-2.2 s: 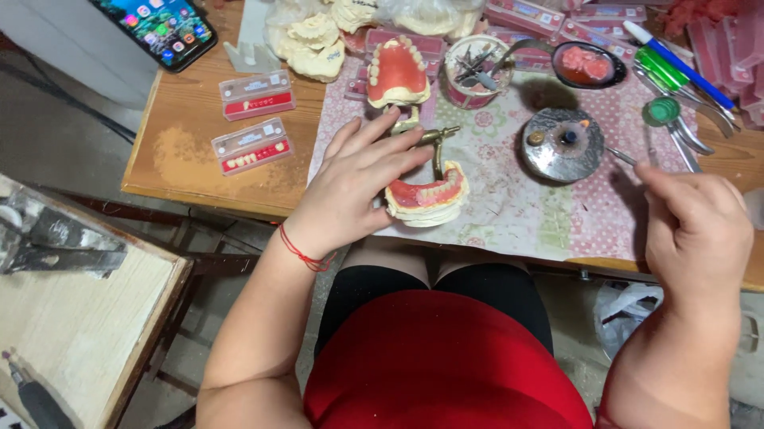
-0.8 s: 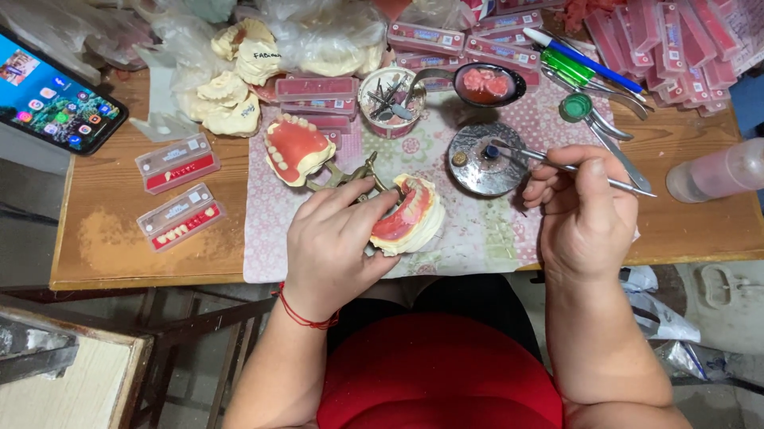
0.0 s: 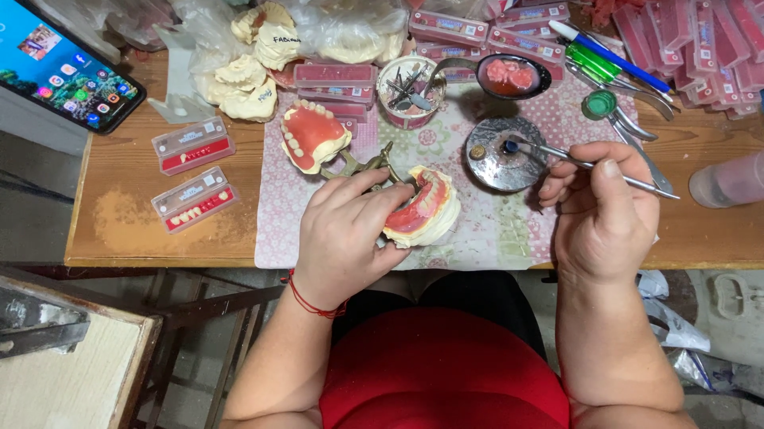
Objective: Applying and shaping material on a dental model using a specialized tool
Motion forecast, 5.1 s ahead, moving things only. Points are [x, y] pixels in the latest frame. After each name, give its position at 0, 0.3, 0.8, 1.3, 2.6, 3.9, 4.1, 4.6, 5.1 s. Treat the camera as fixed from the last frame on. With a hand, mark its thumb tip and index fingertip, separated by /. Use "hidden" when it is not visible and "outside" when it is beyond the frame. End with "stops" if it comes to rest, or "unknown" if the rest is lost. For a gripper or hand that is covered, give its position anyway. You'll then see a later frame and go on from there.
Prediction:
metal wax carving tool: [593, 168] [594, 168] [594, 169] [594, 170] [537, 210] [615, 149] [601, 155] [532, 266] [507, 277]
right hand: [602, 163]/[582, 157] [604, 162]/[583, 156] [604, 162]/[582, 157] [603, 162]/[582, 157] [558, 201]/[541, 200] [623, 142]/[598, 141] [616, 137]/[591, 144] [535, 269]/[511, 251] [503, 285]/[486, 265]

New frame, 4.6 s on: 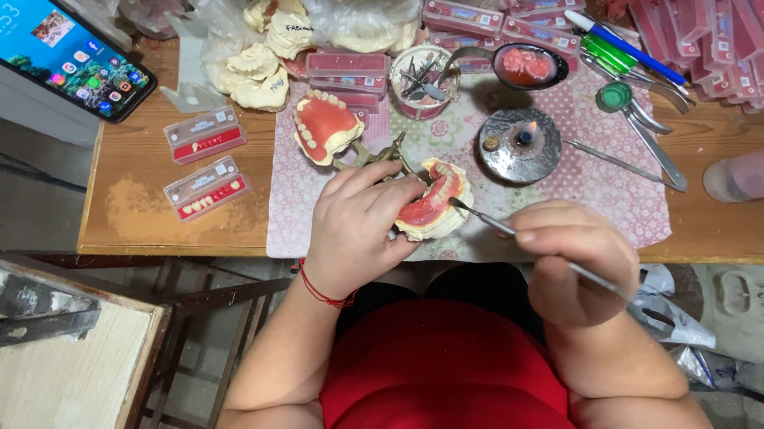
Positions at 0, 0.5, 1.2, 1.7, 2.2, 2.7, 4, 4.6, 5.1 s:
brass articulator with upper and lower denture models: [381, 163] [382, 163] [380, 163] [383, 163] [383, 163] [383, 163] [382, 168] [405, 198] [407, 202]
metal wax carving tool: [549, 255] [524, 266] [475, 191] [476, 193] [474, 194] [474, 194] [467, 189] stops
left hand: [407, 222]/[417, 189] [415, 218]/[418, 189] [405, 232]/[413, 195] [412, 220]/[412, 212] [414, 219]/[410, 214] [416, 218]/[411, 216] [303, 123]/[308, 89] [379, 206]/[390, 188] [380, 214]/[397, 200]
right hand: [553, 258]/[527, 241] [520, 274]/[502, 254] [451, 246]/[470, 197] [449, 241]/[468, 200] [446, 240]/[464, 199] [447, 239]/[464, 200] [432, 255]/[457, 193] [429, 255]/[456, 196] [427, 258]/[455, 196]

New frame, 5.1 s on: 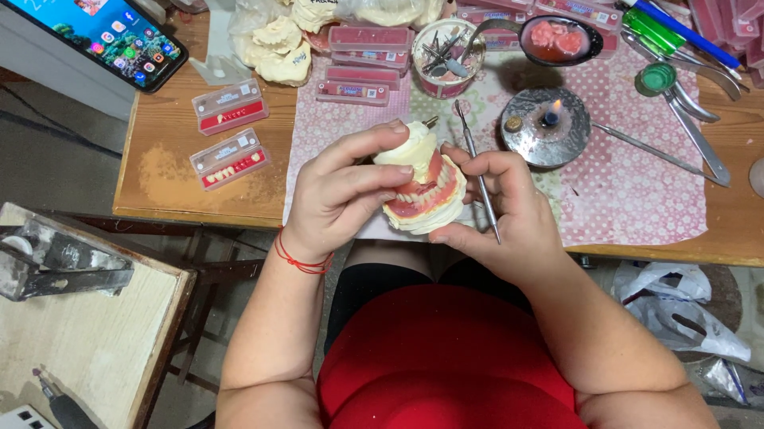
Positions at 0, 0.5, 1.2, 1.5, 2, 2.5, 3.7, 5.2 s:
brass articulator with upper and lower denture models: [418, 179] [418, 178] [411, 169] [392, 153] [387, 149] [381, 154] [379, 149] [379, 147]
metal wax carving tool: [479, 172] [479, 171] [475, 171] [500, 169] [623, 158] [620, 158] [502, 263] [481, 255]
left hand: [389, 188]/[407, 175] [389, 188]/[407, 175] [371, 157]/[395, 98] [351, 145]/[350, 75] [362, 137]/[323, 85] [348, 144]/[290, 90] [450, 205]/[431, 173] [446, 207]/[429, 173]
right hand: [436, 237]/[470, 175] [436, 239]/[467, 176] [441, 232]/[468, 176] [459, 232]/[492, 171] [616, 151]/[613, 130] [622, 156]/[611, 129] [466, 227]/[490, 247] [462, 227]/[481, 248]

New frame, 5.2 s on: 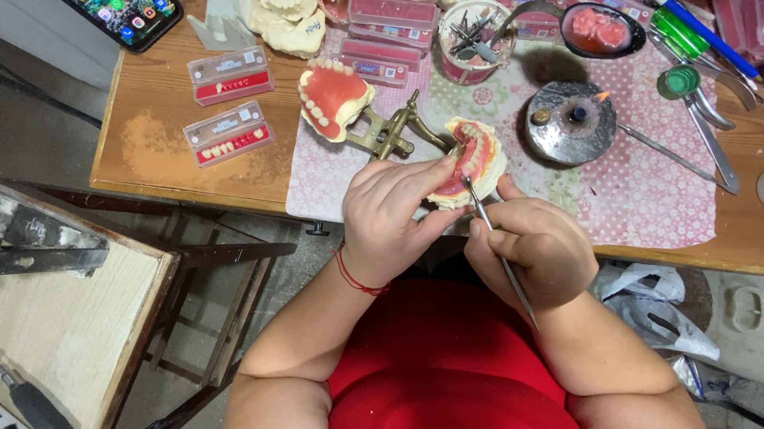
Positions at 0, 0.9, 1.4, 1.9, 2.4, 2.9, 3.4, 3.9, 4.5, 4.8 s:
metal wax carving tool: [501, 253] [496, 248] [488, 244] [495, 243] [495, 241] [498, 244] [503, 245] [503, 249] [497, 251] [489, 246]
right hand: [482, 223]/[501, 246] [470, 219]/[489, 237] [471, 213]/[487, 231] [472, 212]/[487, 233] [468, 215]/[482, 235] [466, 219]/[479, 239] [467, 219]/[482, 239] [468, 221]/[483, 243] [464, 221]/[482, 240] [457, 222]/[474, 239]

